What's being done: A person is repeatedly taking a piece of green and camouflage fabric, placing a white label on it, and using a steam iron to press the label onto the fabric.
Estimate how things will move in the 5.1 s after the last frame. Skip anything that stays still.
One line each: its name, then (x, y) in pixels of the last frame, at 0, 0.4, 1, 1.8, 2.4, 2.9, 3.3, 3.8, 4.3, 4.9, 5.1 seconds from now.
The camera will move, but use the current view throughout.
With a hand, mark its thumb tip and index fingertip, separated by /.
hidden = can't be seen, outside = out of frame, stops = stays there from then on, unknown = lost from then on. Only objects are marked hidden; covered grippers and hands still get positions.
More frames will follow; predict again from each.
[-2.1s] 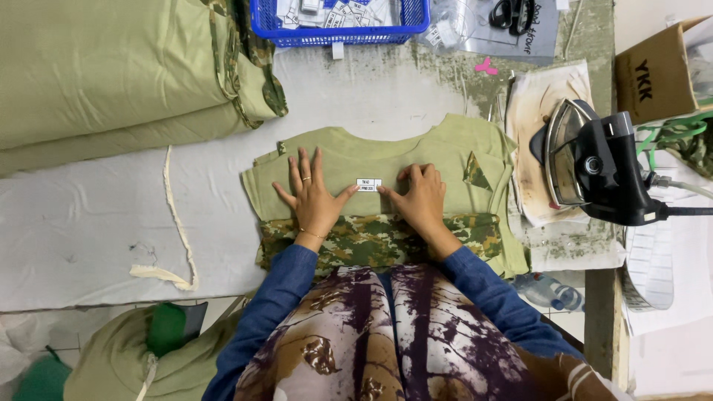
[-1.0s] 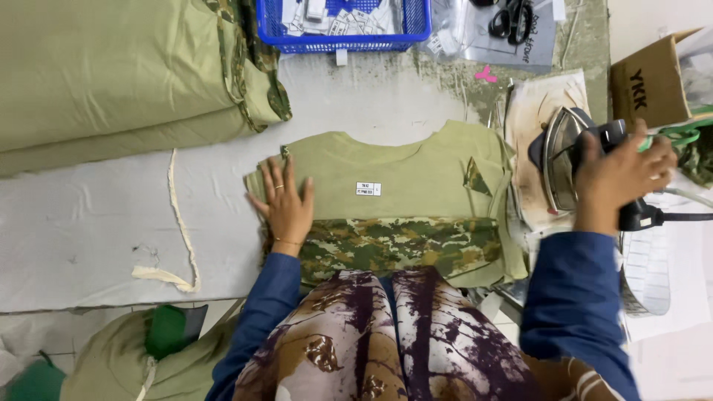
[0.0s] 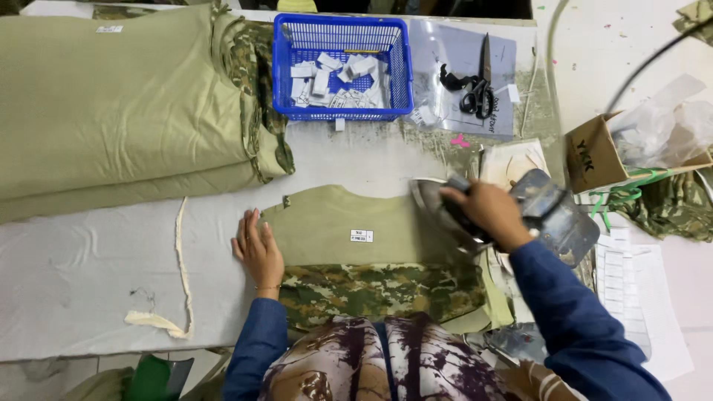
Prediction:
black steam iron: (459, 214) (552, 221) (566, 223) stops
white printed label: hidden hidden hidden hidden hidden hidden (441, 127) (372, 243) (371, 242) stops
green and camouflage fabric piece: (377, 290) (377, 290) (376, 293) (374, 279) (371, 231) stops
left hand: (267, 234)/(258, 218) (269, 234)/(259, 220) (372, 310)/(365, 299) (297, 277)/(297, 272) (344, 243)/(337, 218) (325, 225)/(302, 201) (324, 230)/(302, 206) (329, 242)/(308, 219) (330, 243)/(306, 219) (354, 248)/(322, 217) (356, 248)/(323, 213)
right hand: (443, 201)/(466, 197) (555, 190)/(584, 204) (379, 309)/(379, 304) (453, 273)/(449, 268) (423, 175)/(427, 167) (437, 110)/(429, 108) (448, 138)/(449, 129) (391, 243)/(399, 237) (424, 210)/(427, 208) (379, 248)/(397, 242) (380, 248)/(397, 241)

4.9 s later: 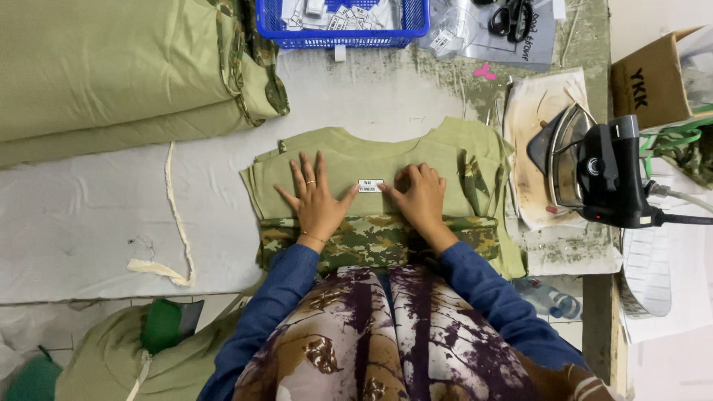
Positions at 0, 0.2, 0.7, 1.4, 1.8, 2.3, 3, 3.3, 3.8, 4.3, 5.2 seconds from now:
black steam iron: (602, 169) (602, 169) (602, 169) (369, 184) (544, 163) (598, 179) stops
green and camouflage fabric piece: (377, 241) (377, 241) (377, 241) (377, 241) (377, 241) (370, 237) (378, 183) (375, 191) (368, 182) stops
left hand: (355, 196)/(320, 161) (357, 196)/(321, 158) (328, 184)/(306, 158) (269, 178)/(259, 160) (370, 261)/(361, 245) (358, 236)/(353, 236) (296, 169)/(289, 166) (291, 160)/(283, 160) (286, 162)/(278, 159) (324, 177)/(302, 150) (333, 189)/(310, 162)
right hand: (383, 196)/(403, 190) (384, 196)/(403, 189) (528, 140)/(562, 133) (337, 216)/(346, 182) (530, 130)/(556, 127) (401, 237)/(399, 215) (455, 163)/(458, 160) (462, 151)/(467, 147) (448, 150)/(455, 141) (454, 82)/(460, 72) (383, 192)/(405, 179)

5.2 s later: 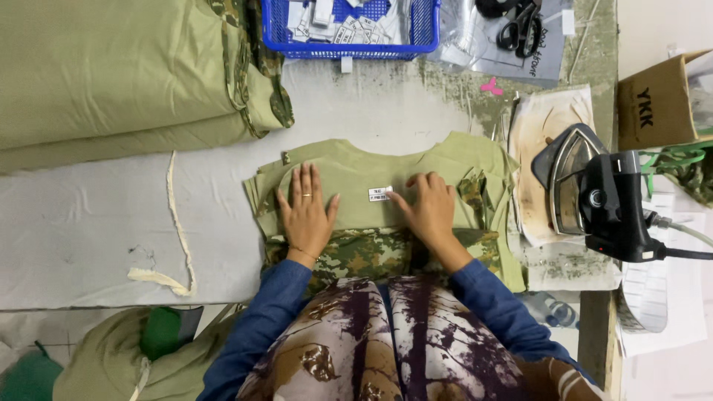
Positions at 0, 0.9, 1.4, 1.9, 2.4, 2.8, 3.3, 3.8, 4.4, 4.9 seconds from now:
black steam iron: (603, 200) (603, 200) (600, 196) (368, 204) (579, 189) (601, 205) stops
green and camouflage fabric piece: (379, 252) (379, 252) (379, 252) (379, 252) (379, 252) (379, 240) (381, 197) (375, 197) (380, 194) (380, 194)
left hand: (339, 201)/(316, 173) (360, 209)/(321, 170) (301, 189)/(276, 166) (277, 193)/(252, 175) (366, 267)/(359, 263) (373, 242)/(362, 223) (310, 179)/(296, 178) (297, 174)/(286, 175) (327, 185)/(312, 159) (322, 182)/(306, 157)
right hand: (389, 205)/(411, 192) (382, 209)/(409, 199) (612, 161)/(648, 162) (339, 232)/(351, 198) (571, 150)/(603, 154) (410, 244)/(410, 210) (445, 183)/(464, 177) (455, 168)/(463, 165) (460, 60)/(467, 49) (473, 54)/(482, 48)

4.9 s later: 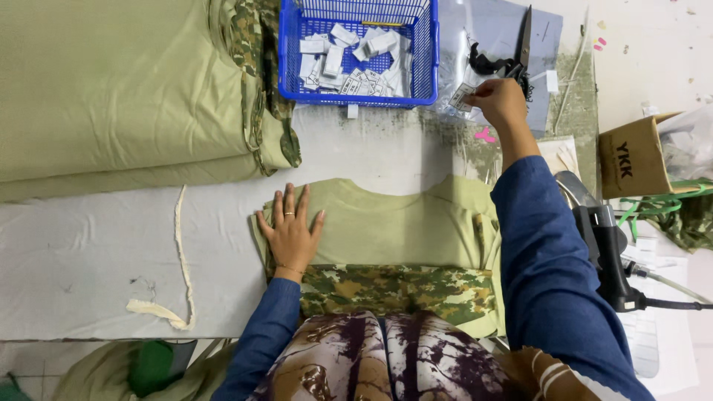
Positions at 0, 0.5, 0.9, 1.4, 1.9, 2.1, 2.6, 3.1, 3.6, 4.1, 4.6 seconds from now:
black steam iron: (596, 247) (596, 247) (596, 247) (596, 247) (596, 247) (596, 247) (445, 231) (471, 239) (583, 247) stops
white printed label: (462, 97) (423, 166) (377, 237) (372, 238) (372, 236) (373, 236) (373, 236) (373, 236) (373, 236) (373, 236) hidden
green and camouflage fabric piece: (388, 288) (388, 288) (388, 288) (388, 288) (388, 288) (388, 288) (388, 288) (388, 288) (388, 288) (372, 275) (379, 256)
left hand: (323, 219)/(308, 194) (331, 224)/(316, 205) (349, 241)/(321, 212) (361, 249)/(325, 207) (357, 246)/(329, 209) (318, 229)/(291, 204) (294, 221)/(279, 202) (291, 219)/(270, 203) (313, 233)/(297, 213) (323, 271)/(324, 264) (308, 217)/(294, 215)
right hand: (465, 106)/(474, 101) (427, 180)/(418, 174) (387, 249)/(403, 237) (383, 247)/(401, 233) (393, 244)/(412, 226) (575, 200)/(609, 198) (420, 235)/(435, 205) (451, 223)/(470, 206) (481, 238)/(513, 220) (418, 283)/(419, 273) (454, 228)/(463, 222)

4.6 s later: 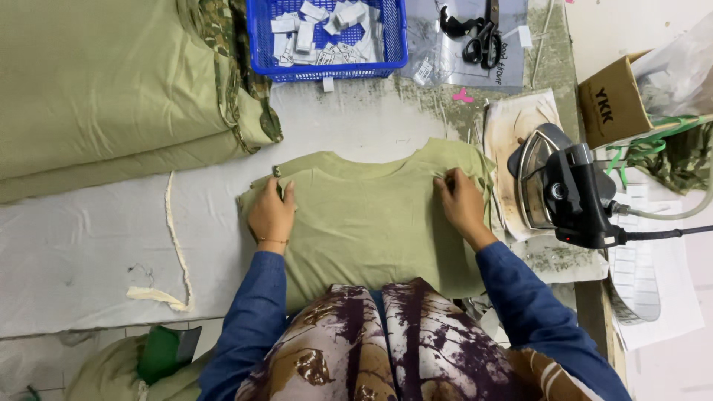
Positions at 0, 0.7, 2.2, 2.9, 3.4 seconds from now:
left hand: (294, 191)/(281, 191) (343, 220)/(341, 193) (343, 221)/(320, 192) (350, 219)/(318, 185) (301, 204)/(282, 182)
right hand: (439, 189)/(449, 183) (411, 187)/(413, 164) (377, 214)/(393, 201) (372, 213)/(393, 205) (557, 147)/(585, 153)

